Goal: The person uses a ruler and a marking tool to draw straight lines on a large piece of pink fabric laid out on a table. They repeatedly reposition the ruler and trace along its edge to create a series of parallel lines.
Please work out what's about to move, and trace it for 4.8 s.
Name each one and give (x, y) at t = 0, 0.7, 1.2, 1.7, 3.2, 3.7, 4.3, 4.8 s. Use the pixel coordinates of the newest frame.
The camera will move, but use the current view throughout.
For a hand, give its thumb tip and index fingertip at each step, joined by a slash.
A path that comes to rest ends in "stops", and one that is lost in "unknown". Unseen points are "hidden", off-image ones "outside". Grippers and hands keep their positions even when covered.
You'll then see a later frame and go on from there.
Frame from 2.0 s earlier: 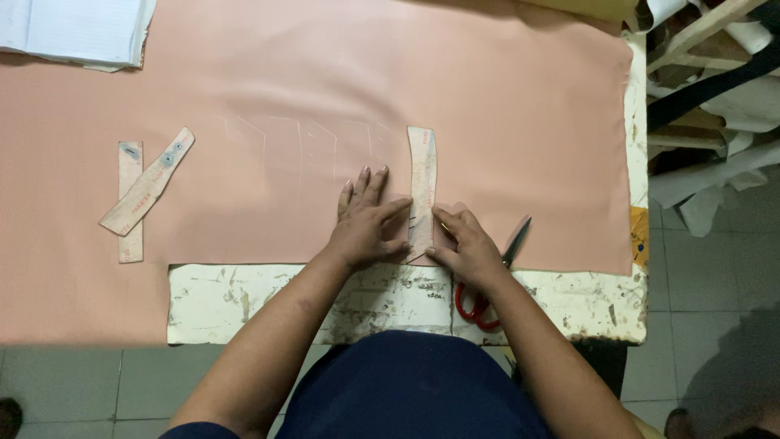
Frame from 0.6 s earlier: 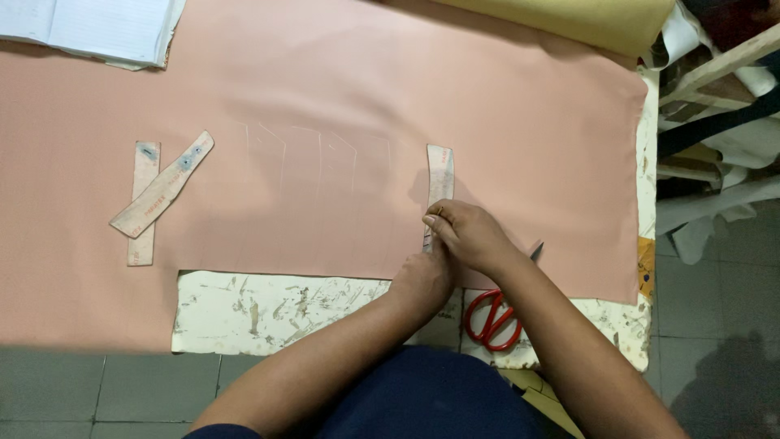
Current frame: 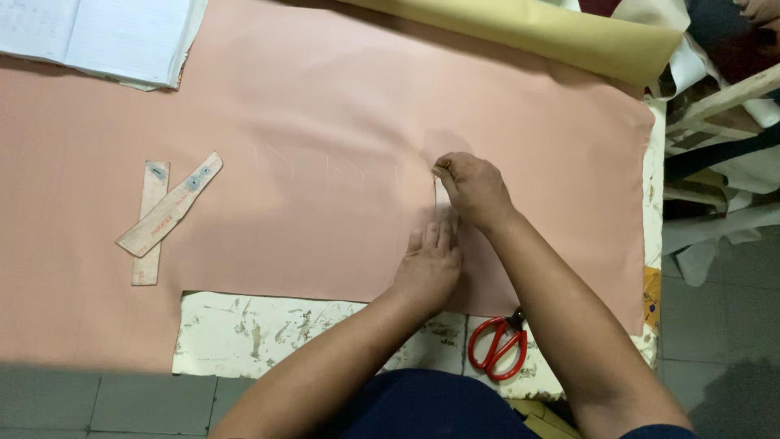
beige notched cardboard ruler template: (446, 219) (445, 231) (442, 231) (440, 231) (442, 232) (405, 203) (460, 292) (459, 223)
thin gold marking tool: (440, 166) (467, 175) (458, 290) (435, 301) (461, 252) hidden hidden (480, 242)
red-handled scissors: (507, 335) (507, 335) (507, 335) (507, 335) (507, 335) (517, 332) (537, 351) (537, 351)
left hand: (452, 264)/(452, 247) (432, 265)/(442, 229) (428, 283)/(441, 225) (426, 271)/(437, 224) (441, 241)/(437, 224) (397, 245)/(379, 211) (435, 263)/(439, 268) (423, 255)/(436, 244)
right hand: (436, 168)/(439, 167) (467, 175)/(468, 172) (461, 295)/(460, 290) (431, 307)/(429, 300) (449, 253)/(449, 252) (511, 314)/(513, 303) (502, 300)/(487, 304) (470, 245)/(474, 239)

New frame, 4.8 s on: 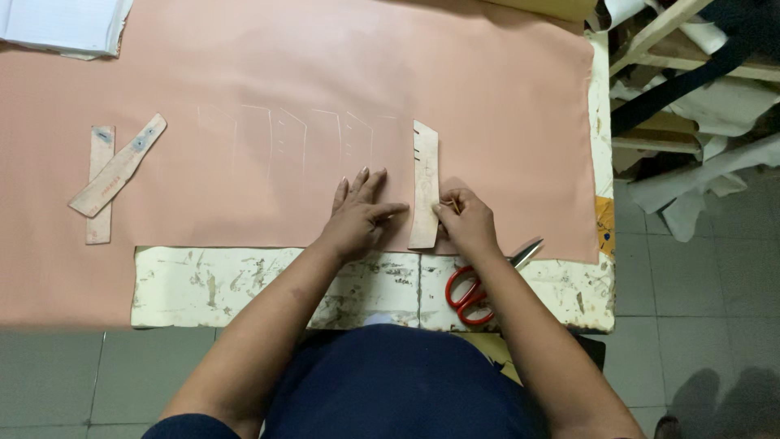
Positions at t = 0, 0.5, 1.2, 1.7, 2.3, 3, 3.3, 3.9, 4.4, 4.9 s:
thin gold marking tool: (448, 202) (446, 216) (445, 220) (447, 223) (447, 226) (422, 191) (426, 161) (432, 152) (432, 137) (431, 127)
left hand: (392, 218)/(404, 207) (387, 224)/(409, 212) (390, 226)/(407, 216) (406, 241)/(413, 200) (402, 238)/(411, 203) (423, 248)/(419, 213) (426, 242)/(428, 219) (424, 240)/(424, 223) stops
right hand: (438, 205)/(443, 201) (436, 229)/(438, 202) (432, 236)/(436, 204) (432, 236)/(435, 205) (433, 238)/(434, 208) (412, 198)/(417, 199) (421, 167)/(423, 162) (424, 154)/(428, 154) (425, 138)/(429, 138) (426, 128)/(429, 127)

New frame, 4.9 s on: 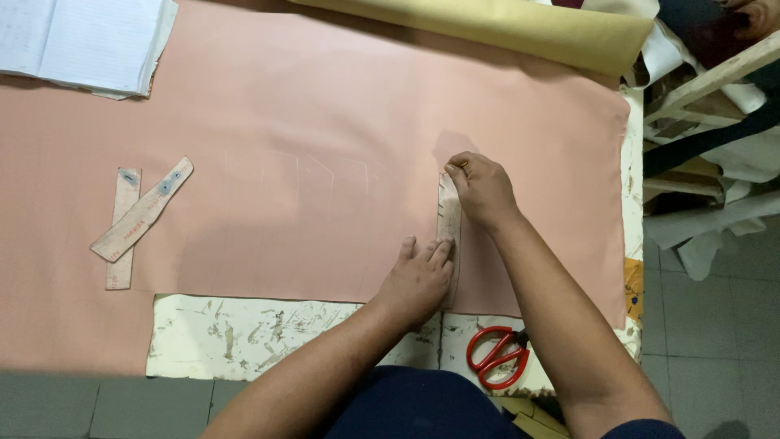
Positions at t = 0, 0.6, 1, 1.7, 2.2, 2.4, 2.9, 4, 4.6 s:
beige notched cardboard ruler template: (448, 232) (446, 231) (446, 230) (446, 228) (444, 230) (457, 224) (472, 238) (465, 234) (466, 235)
thin gold marking tool: (453, 165) (470, 223) (462, 303) (438, 264) (478, 280) (474, 283) (504, 266) (485, 274) (485, 274)
left hand: (436, 282)/(442, 264) (427, 269)/(441, 251) (427, 263)/(444, 245) (432, 261)/(442, 249) (440, 268)/(424, 250) (444, 267)/(441, 259) (440, 258)/(453, 218) (438, 277)/(450, 248) (451, 294)/(450, 249)
right hand: (449, 166)/(452, 164) (467, 226)/(468, 223) (461, 307)/(459, 303) (435, 269)/(439, 263) (472, 287)/(457, 277) (470, 289)/(455, 278) (482, 275)/(480, 268) (467, 290)/(474, 256) (467, 288)/(475, 258)

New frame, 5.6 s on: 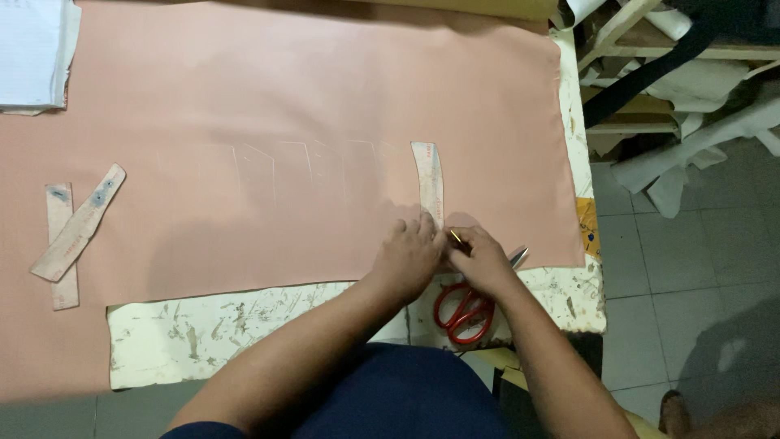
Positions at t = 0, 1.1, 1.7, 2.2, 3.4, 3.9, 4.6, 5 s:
thin gold marking tool: (456, 238) (432, 205) (421, 152) (442, 142) (440, 276) (450, 259) (444, 237) (440, 226)
left hand: (425, 257)/(432, 231) (439, 285)/(432, 240) (442, 264)/(443, 241) (444, 264)/(445, 242) (423, 252)/(429, 228) (424, 243)/(434, 225) (419, 232)/(426, 232) (419, 235)/(425, 235)
right hand: (446, 247)/(445, 227) (423, 214)/(427, 215) (418, 155)/(420, 154) (440, 142)/(443, 141) (435, 281)/(434, 274) (442, 260)/(442, 257) (439, 240)/(438, 234) (441, 233)/(440, 229)

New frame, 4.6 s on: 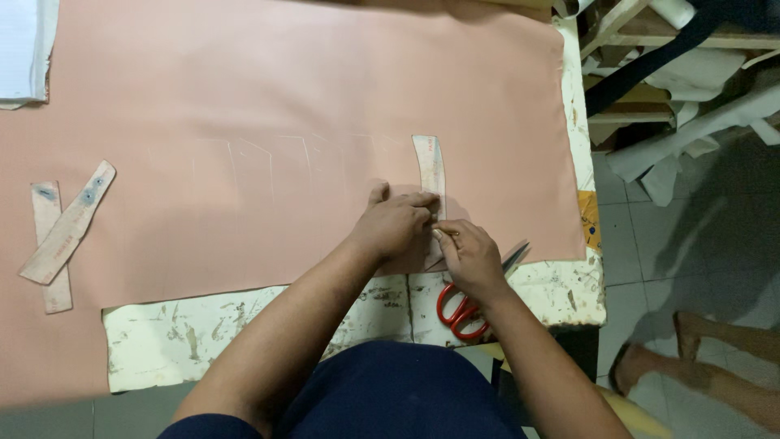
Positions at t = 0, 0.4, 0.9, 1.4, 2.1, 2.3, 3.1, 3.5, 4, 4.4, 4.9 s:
beige notched cardboard ruler template: (436, 200) (435, 200) (426, 196) (458, 212) (455, 181) (449, 186) (450, 190) stops
thin gold marking tool: (444, 230) (440, 219) (456, 221) (498, 180) (477, 215) (471, 224) (474, 238) stops
left hand: (418, 225)/(425, 225) (418, 228)/(423, 228) (420, 256)/(415, 216) (404, 244)/(397, 205) (409, 253)/(410, 221) (410, 250)/(414, 226) (421, 236)/(439, 226) (419, 237)/(438, 230) (435, 252)/(438, 212) (438, 256)/(438, 213) (434, 246)/(443, 219)
right hand: (439, 233)/(438, 228) (441, 227)/(439, 223) (439, 228)/(440, 222) (478, 186)/(476, 180) (461, 231)/(471, 197) (457, 240)/(465, 213) (466, 248)/(466, 227) (467, 250)/(466, 231) (462, 258)/(467, 223) stops

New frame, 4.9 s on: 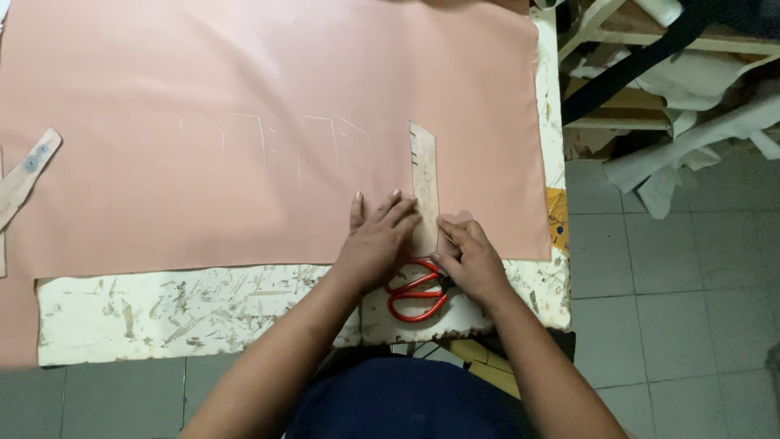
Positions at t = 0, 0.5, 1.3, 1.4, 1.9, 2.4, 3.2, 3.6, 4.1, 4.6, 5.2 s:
thin gold marking tool: (448, 238) (434, 188) (438, 157) (435, 153) (442, 149) (446, 135) (463, 140) (461, 229) (442, 261) (434, 260) (426, 237)
left hand: (406, 241)/(417, 215) (437, 275)/(426, 221) (435, 251)/(431, 239) (435, 252)/(432, 240) (436, 252)/(434, 236) (439, 253)/(436, 240) (430, 251)/(434, 235) (418, 243)/(424, 238) (406, 235)/(427, 234) (407, 240)/(426, 236) (417, 241)/(422, 234)
right hand: (434, 258)/(439, 221) (429, 192)/(430, 189) (428, 162)/(429, 161) (428, 157)/(429, 154) (432, 151)/(433, 150) (435, 137)/(436, 138) (456, 140)/(456, 141) (459, 233)/(456, 230) (445, 267)/(441, 262) (432, 266)/(430, 260) (426, 243)/(426, 237)

